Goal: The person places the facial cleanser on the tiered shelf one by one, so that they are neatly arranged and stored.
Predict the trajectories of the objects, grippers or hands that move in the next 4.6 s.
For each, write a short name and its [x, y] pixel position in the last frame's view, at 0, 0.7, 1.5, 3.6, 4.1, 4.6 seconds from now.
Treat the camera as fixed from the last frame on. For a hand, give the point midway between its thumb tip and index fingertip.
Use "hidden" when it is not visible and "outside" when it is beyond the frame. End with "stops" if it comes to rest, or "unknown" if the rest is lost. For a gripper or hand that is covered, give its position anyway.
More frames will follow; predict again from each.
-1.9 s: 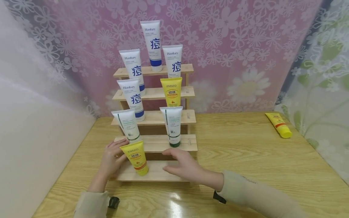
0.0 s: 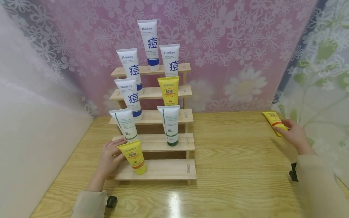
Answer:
yellow facial cleanser tube: [275, 124] [276, 123] [271, 129] [265, 130] [266, 129] [252, 131]
right hand: [280, 124] [278, 130] [271, 139] [270, 132] [270, 130] unknown

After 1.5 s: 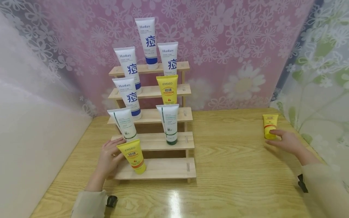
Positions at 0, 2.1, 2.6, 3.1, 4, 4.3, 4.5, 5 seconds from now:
yellow facial cleanser tube: [270, 127] [264, 128] [265, 126] [251, 129] [211, 138] [193, 147] [182, 149] [171, 155]
right hand: [270, 136] [269, 129] [269, 128] unknown

